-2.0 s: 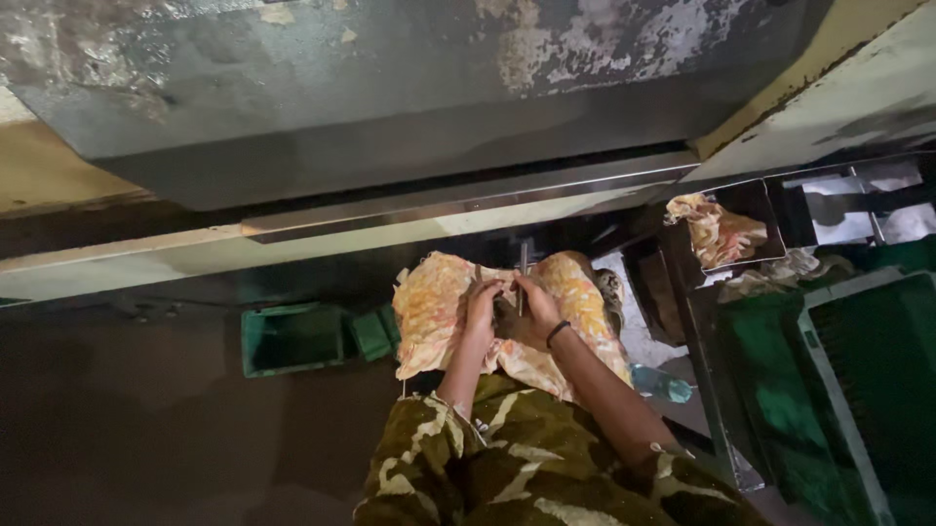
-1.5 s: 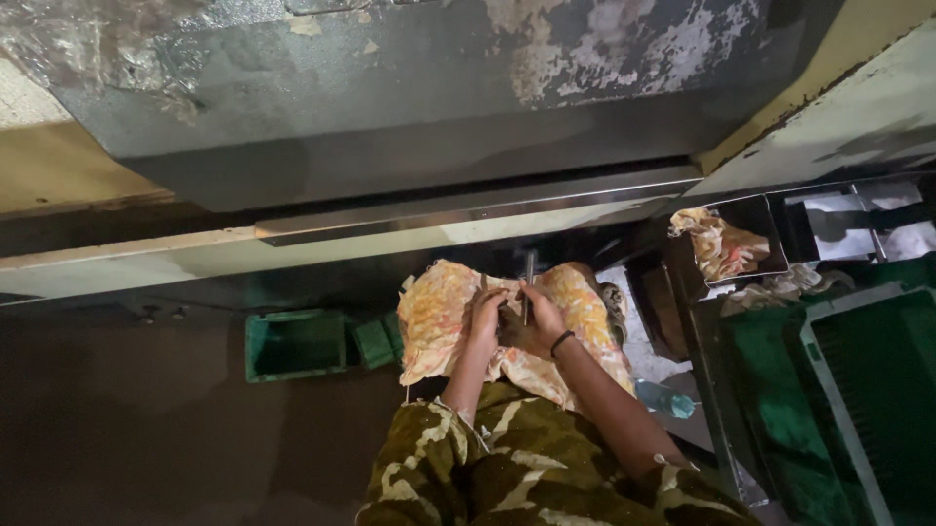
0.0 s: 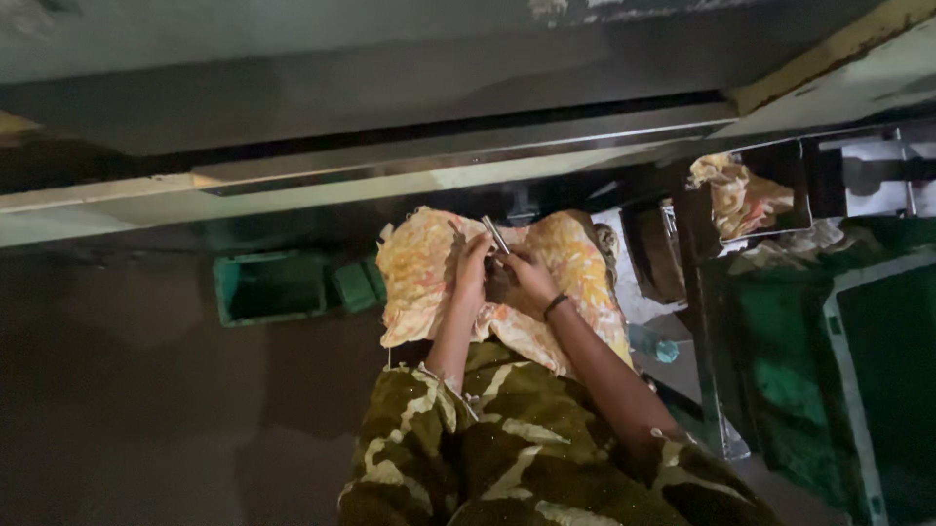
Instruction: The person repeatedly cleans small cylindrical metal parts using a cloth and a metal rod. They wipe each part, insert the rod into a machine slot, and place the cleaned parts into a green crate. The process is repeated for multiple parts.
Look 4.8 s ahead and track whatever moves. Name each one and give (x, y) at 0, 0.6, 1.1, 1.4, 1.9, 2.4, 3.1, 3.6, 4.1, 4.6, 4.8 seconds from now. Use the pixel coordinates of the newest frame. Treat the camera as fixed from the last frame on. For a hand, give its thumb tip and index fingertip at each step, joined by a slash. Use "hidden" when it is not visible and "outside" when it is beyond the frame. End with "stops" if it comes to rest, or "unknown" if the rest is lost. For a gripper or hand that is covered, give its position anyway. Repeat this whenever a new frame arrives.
cylindrical metal rod: (502, 244) (518, 243) (521, 254) (511, 249) (512, 259) (512, 263) (513, 265) (473, 300) (381, 360) (386, 354) (391, 356)
small dark metal gauge: (490, 263) (487, 265) (485, 264) (490, 262) (491, 263) (492, 263) (502, 269) (438, 304) (335, 379) (335, 385) (340, 379)
left hand: (487, 239)/(491, 235) (487, 241)/(489, 243) (478, 235)/(478, 230) (489, 241)/(493, 240) (488, 238)/(492, 234) (488, 238)/(493, 237) (494, 238)/(500, 244) (431, 272)/(442, 275) (312, 363)/(328, 353) (314, 360)/(331, 348) (320, 349)/(333, 339)
right hand: (503, 255)/(497, 257) (523, 245)/(514, 237) (530, 231)/(518, 246) (515, 232)/(503, 248) (509, 242)/(503, 260) (504, 248)/(505, 267) (507, 253)/(497, 257) (463, 285)/(463, 302) (359, 357)/(379, 372) (366, 345)/(385, 367) (369, 345)/(387, 366)

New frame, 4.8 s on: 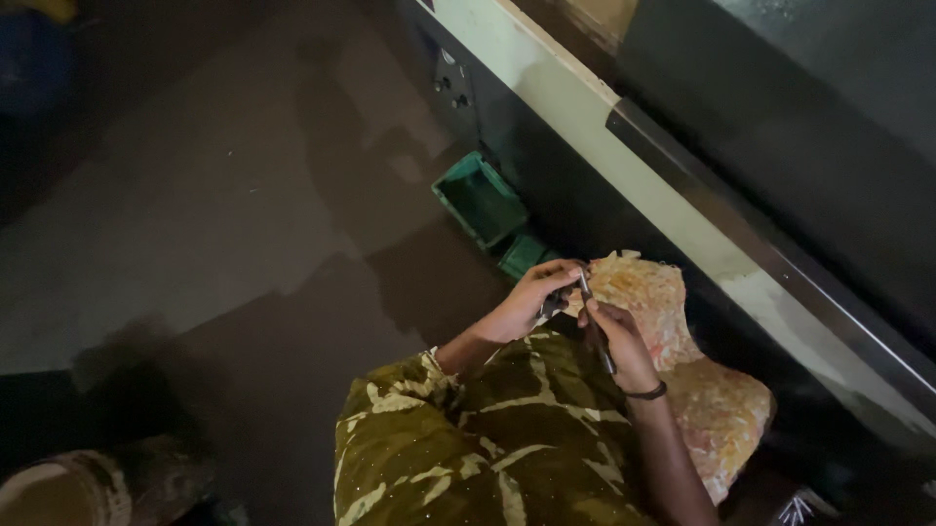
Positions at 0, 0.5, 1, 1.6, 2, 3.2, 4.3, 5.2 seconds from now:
cylindrical metal rod: (595, 323) (585, 319) (625, 338) (721, 393) (694, 371) (708, 367) (691, 359) (687, 357)
small dark metal gauge: (559, 297) (559, 291) (599, 300) (703, 362) (666, 363) (676, 361) (668, 353) (658, 353)
left hand: (575, 268)/(584, 272) (568, 268)/(573, 280) (622, 280)/(621, 285) (734, 338)/(731, 349) (697, 346)/(686, 356) (699, 344)/(697, 349) (691, 331)/(685, 339) (684, 333)/(685, 336)
right hand: (593, 301)/(582, 325) (585, 298)/(571, 320) (632, 310)/(612, 328) (739, 378)/(712, 378) (707, 362)/(686, 363) (721, 364)/(697, 361) (695, 359)/(678, 356) (683, 355)/(680, 356)

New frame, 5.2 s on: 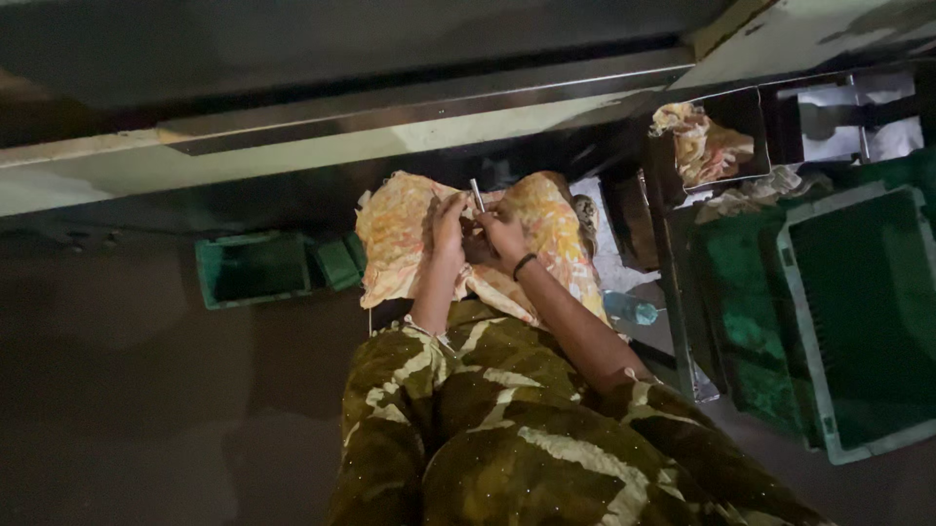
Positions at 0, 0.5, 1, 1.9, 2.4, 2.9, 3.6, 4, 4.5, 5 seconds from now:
cylindrical metal rod: (481, 209) (476, 209) (477, 210) (472, 210) (473, 211) (475, 212) (478, 213) (480, 213) (484, 207) (507, 203)
small dark metal gauge: (468, 226) (467, 221) (467, 219) (462, 219) (462, 220) (464, 220) (466, 222) (469, 222) (474, 216) (487, 208)
left hand: (462, 196)/(467, 195) (462, 192)/(468, 194) (460, 191)/(470, 191) (453, 189)/(461, 187) (453, 189)/(459, 189) (456, 191)/(460, 191) (461, 192)/(466, 192) (465, 191)/(473, 194) (469, 184)/(476, 191) (502, 197)/(495, 190)
right hand: (477, 212)/(478, 212) (479, 210)/(472, 213) (483, 207)/(473, 216) (469, 216)/(470, 215) (472, 212)/(470, 217) (480, 208)/(468, 214) (485, 206)/(473, 216) (489, 205)/(477, 221) (486, 200)/(480, 205) (488, 207)/(487, 195)

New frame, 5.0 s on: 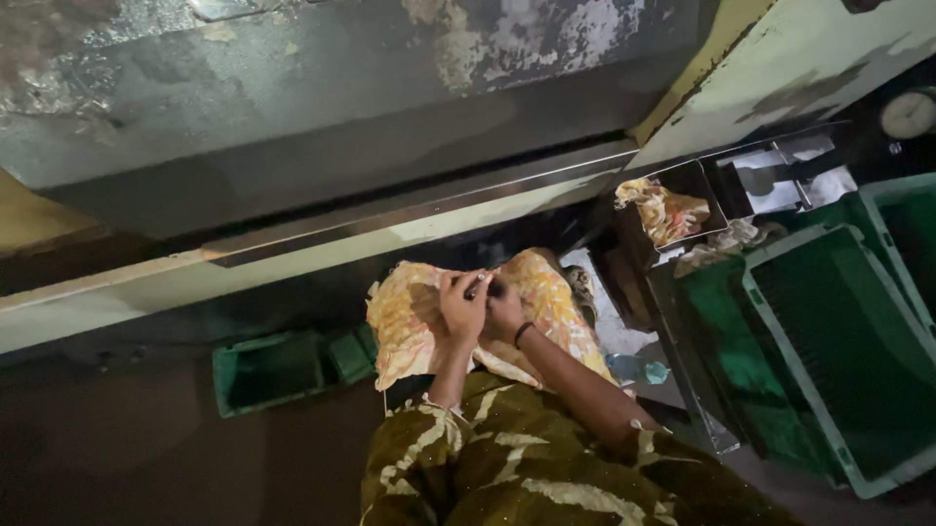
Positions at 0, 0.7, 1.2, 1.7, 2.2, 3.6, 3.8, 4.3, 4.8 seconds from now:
cylindrical metal rod: (493, 283) (509, 276) (521, 271) (635, 236) (726, 247) (429, 19) outside outside (296, 9)
small dark metal gauge: (474, 289) (478, 297) (467, 303) (552, 179) outside outside outside outside outside
gray sliding machine door with handle: (344, 102) (344, 102) (344, 102) (344, 102) outside outside outside outside outside
left hand: (487, 278)/(479, 273) (488, 284)/(487, 274) (454, 274)/(465, 275) (578, 149)/(565, 165) outside outside outside outside outside
right hand: (476, 289)/(474, 278) (498, 275)/(486, 282) (539, 258)/(533, 273) (660, 238)/(642, 233) (753, 256)/(732, 235) outside/(424, 14) outside outside outside

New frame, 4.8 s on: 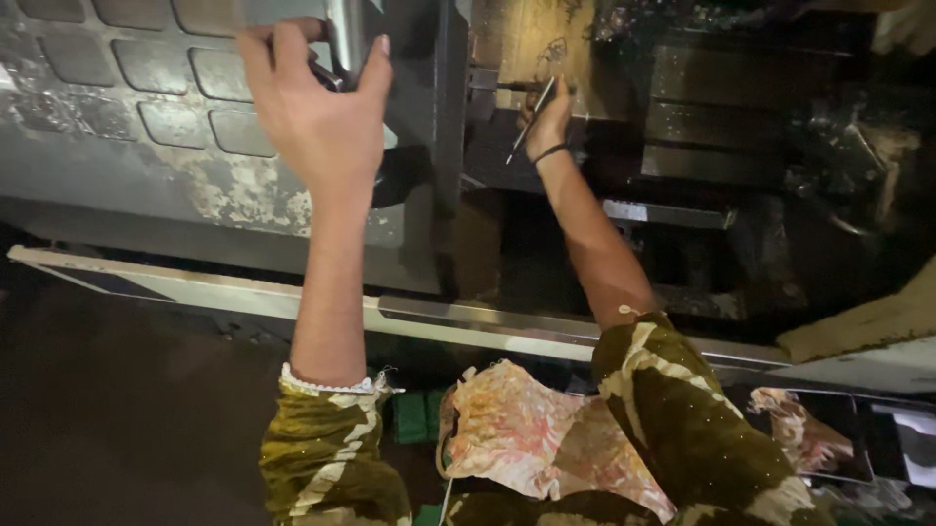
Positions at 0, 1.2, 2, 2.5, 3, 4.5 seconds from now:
cylindrical metal rod: (531, 120) (534, 138) (562, 164) (615, 211) (808, 353) outside
small dark metal gauge: (325, 72) (313, 81) hidden hidden (537, 170) outside
gray sliding machine door with handle: (205, 134) (206, 134) (260, 179) (292, 206) (487, 286) (487, 286)
cylindrical metal rod: (518, 86) (517, 91) (575, 124) (675, 196) hidden hidden
right hand: (563, 79)/(542, 86) (544, 83)/(531, 112) (570, 116)/(563, 125) (620, 166)/(617, 177) (805, 371)/(805, 339) outside

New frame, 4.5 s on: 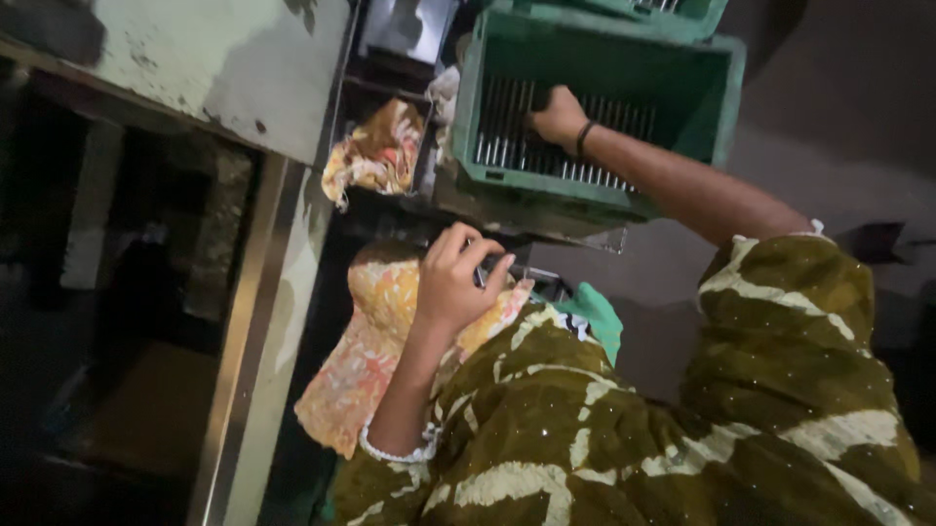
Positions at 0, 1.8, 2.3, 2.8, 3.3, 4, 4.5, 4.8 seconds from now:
small dark metal gauge: (484, 272) (484, 280) (434, 288) outside outside outside outside outside
cylindrical metal rod: hidden hidden outside (69, 426) outside outside outside outside
left hand: (505, 259)/(495, 255) (510, 271)/(496, 265) (457, 276)/(441, 270) outside outside outside outside outside

